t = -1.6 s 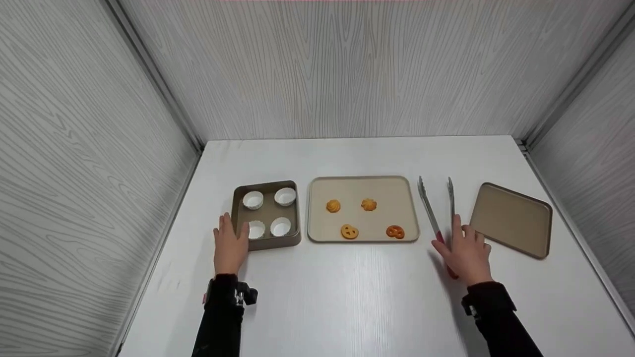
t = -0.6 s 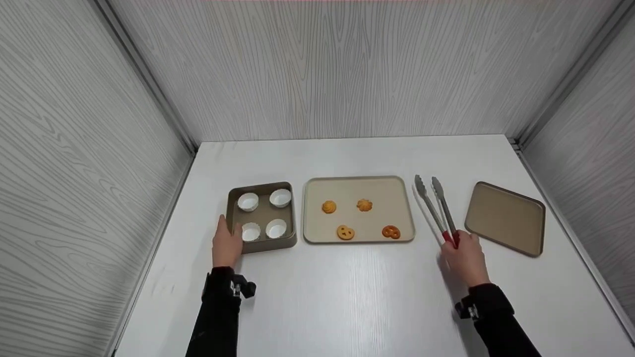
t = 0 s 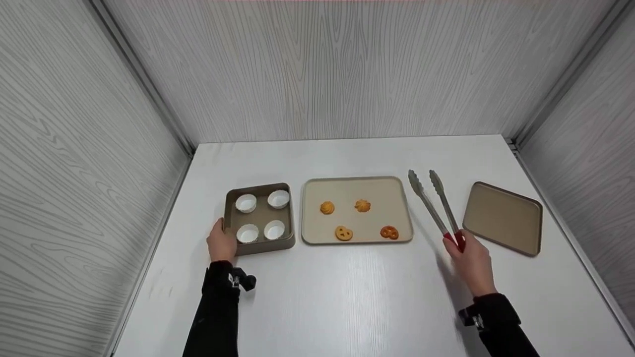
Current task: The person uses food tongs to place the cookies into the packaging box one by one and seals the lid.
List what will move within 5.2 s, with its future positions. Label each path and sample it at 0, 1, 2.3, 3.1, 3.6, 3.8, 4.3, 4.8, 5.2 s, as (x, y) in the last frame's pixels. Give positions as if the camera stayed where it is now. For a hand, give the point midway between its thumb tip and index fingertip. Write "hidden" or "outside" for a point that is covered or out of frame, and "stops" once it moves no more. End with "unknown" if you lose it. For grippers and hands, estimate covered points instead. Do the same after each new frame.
square metal cookie box: (260, 218) (280, 236) (337, 286) (343, 284) (348, 285) stops
metal tongs with red handles: (442, 213) (442, 215) (429, 241) (421, 231) (415, 224) (416, 229) (416, 234) stops
brown pretzel-shaped cookie: (389, 232) (389, 232) (389, 232) (382, 222) (380, 216) stops
white paper baking cup: (274, 230) (296, 255) (349, 308) (358, 305) (364, 305) stops
left hand: (221, 218) (235, 233) (292, 272) (297, 274) (302, 279) (303, 279) (305, 268) (305, 263) (306, 263)
right hand: (446, 233) (448, 237) (449, 252) (440, 248) (435, 244) (435, 249) stops

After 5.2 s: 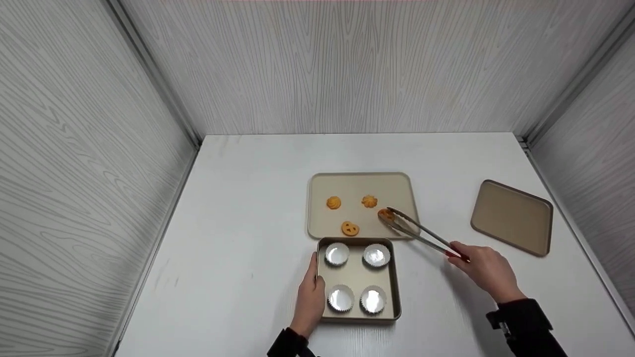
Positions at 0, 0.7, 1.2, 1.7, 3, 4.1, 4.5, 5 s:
metal tongs with red handles: (425, 235) (430, 233) (429, 241) (433, 258) (431, 258) (420, 225) (411, 222) (402, 219)
brown pretzel-shaped cookie: (386, 214) (388, 209) (381, 218) (376, 242) (375, 258) stops
right hand: (444, 249) (453, 248) (456, 256) (459, 269) (453, 267) (443, 246) (431, 242) (421, 237)

